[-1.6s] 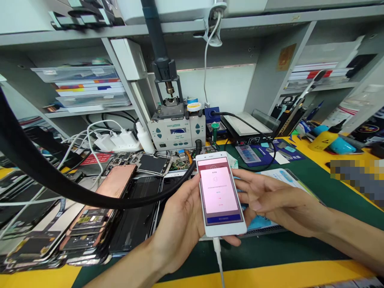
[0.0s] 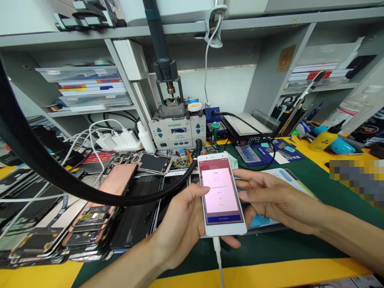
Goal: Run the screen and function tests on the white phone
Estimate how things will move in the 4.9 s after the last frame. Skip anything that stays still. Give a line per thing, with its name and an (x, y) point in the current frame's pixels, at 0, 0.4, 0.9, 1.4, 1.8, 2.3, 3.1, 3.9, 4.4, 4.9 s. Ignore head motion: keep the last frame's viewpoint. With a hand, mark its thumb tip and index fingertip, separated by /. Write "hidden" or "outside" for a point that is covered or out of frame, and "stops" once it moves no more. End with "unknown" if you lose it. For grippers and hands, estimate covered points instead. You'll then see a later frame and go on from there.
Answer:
white smartphone: (220, 194) (221, 195) (221, 196) (221, 196) (222, 196) (223, 193) (229, 182) (226, 180) (211, 182) (212, 260)
left hand: (210, 185)/(240, 183) (210, 187)/(240, 184) (210, 188)/(240, 184) (214, 198)/(234, 185) (213, 202)/(232, 183) (209, 207)/(235, 187) (212, 194)/(241, 203) (238, 199)/(225, 183) (190, 187)/(240, 192) unknown
right hand: (237, 196)/(215, 170) (237, 195)/(214, 170) (238, 194)/(215, 170) (239, 196)/(216, 171) (238, 193)/(215, 171) (237, 188)/(214, 171) (238, 179)/(225, 174) (245, 172)/(222, 165) (267, 160)/(242, 173) (266, 170)/(244, 186)

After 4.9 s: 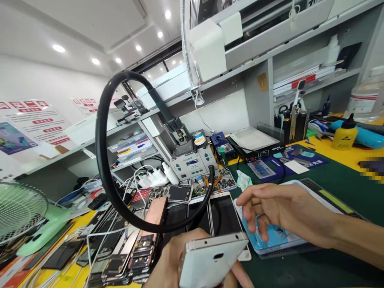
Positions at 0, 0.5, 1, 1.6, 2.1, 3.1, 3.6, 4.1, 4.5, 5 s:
white smartphone: (211, 261) (211, 209) (205, 206) (224, 203) (228, 209) (229, 211) (229, 213) stops
left hand: outside (194, 206)/(240, 215) (191, 193)/(229, 205) (224, 214)/(225, 200) (219, 246)/(230, 206) (224, 246)/(236, 200) (225, 246)/(237, 203) (227, 247)/(238, 202) (233, 240)/(239, 202) (232, 237)/(238, 203)
right hand: (251, 190)/(239, 206) (250, 190)/(236, 201) (250, 187)/(237, 199) (240, 202)/(219, 195) (232, 211)/(222, 204) (240, 216)/(226, 210) (240, 221)/(225, 211) (237, 220)/(226, 212) (238, 222)/(226, 211) (249, 231)/(228, 213)

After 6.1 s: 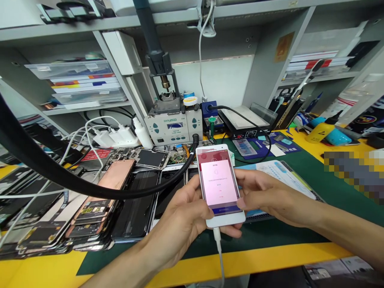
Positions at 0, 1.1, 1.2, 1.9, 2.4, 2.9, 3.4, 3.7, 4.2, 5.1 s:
left hand: (225, 209)/(230, 175) (224, 212)/(231, 175) (225, 212)/(232, 176) (218, 191)/(227, 176) (216, 194)/(227, 175) (216, 209)/(227, 174) (216, 204)/(228, 175) (216, 200)/(227, 175) (214, 200)/(227, 175) (213, 205)/(227, 175)
right hand: (237, 210)/(212, 188) (229, 187)/(211, 183) (228, 184)/(212, 183) (231, 192)/(213, 186) (234, 198)/(212, 185) (235, 202)/(215, 189) stops

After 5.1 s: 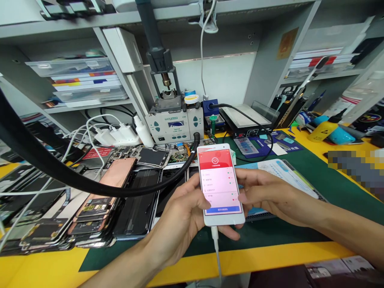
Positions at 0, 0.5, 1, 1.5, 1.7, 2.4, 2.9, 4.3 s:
white smartphone: (219, 184) (219, 184) (219, 184) (219, 184) (219, 184) (219, 184) (215, 186) (186, 206)
left hand: (215, 203)/(229, 173) (216, 202)/(229, 173) (216, 202)/(229, 173) (215, 203)/(228, 173) (215, 203)/(229, 173) (217, 199)/(228, 175) (200, 170)/(227, 175) (153, 168)/(212, 223)
right hand: (236, 200)/(213, 185) (236, 201)/(211, 184) (236, 200)/(211, 184) (235, 200)/(211, 183) (236, 201)/(210, 184) (237, 202)/(211, 183) (238, 196)/(213, 184) (250, 191)/(238, 155)

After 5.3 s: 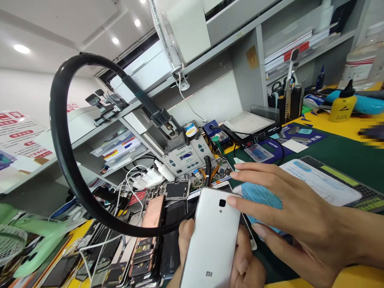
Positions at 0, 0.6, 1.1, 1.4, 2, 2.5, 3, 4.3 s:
white smartphone: (212, 244) (216, 231) (222, 200) (220, 200) (218, 200) (216, 201) (216, 200) (223, 208)
left hand: (183, 212)/(237, 268) (200, 197)/(228, 212) (220, 221)/(218, 183) (217, 211)/(215, 181) (219, 211)/(217, 183) (204, 202)/(223, 188) (208, 204)/(221, 185) (220, 208)/(219, 182)
right hand: (266, 230)/(233, 206) (256, 202)/(236, 176) (243, 183)/(233, 175) (250, 183)/(242, 182) (247, 179)/(254, 185) (248, 171)/(252, 181) (243, 176)/(249, 185) (243, 180)/(249, 187)

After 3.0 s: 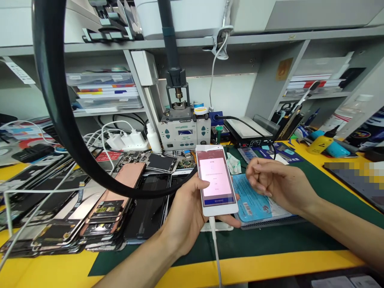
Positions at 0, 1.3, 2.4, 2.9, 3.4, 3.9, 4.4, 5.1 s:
white smartphone: (216, 180) (221, 188) hidden hidden (219, 186) (214, 182) (208, 180) (209, 177)
left hand: (210, 181)/(221, 168) (224, 186)/(219, 166) unknown

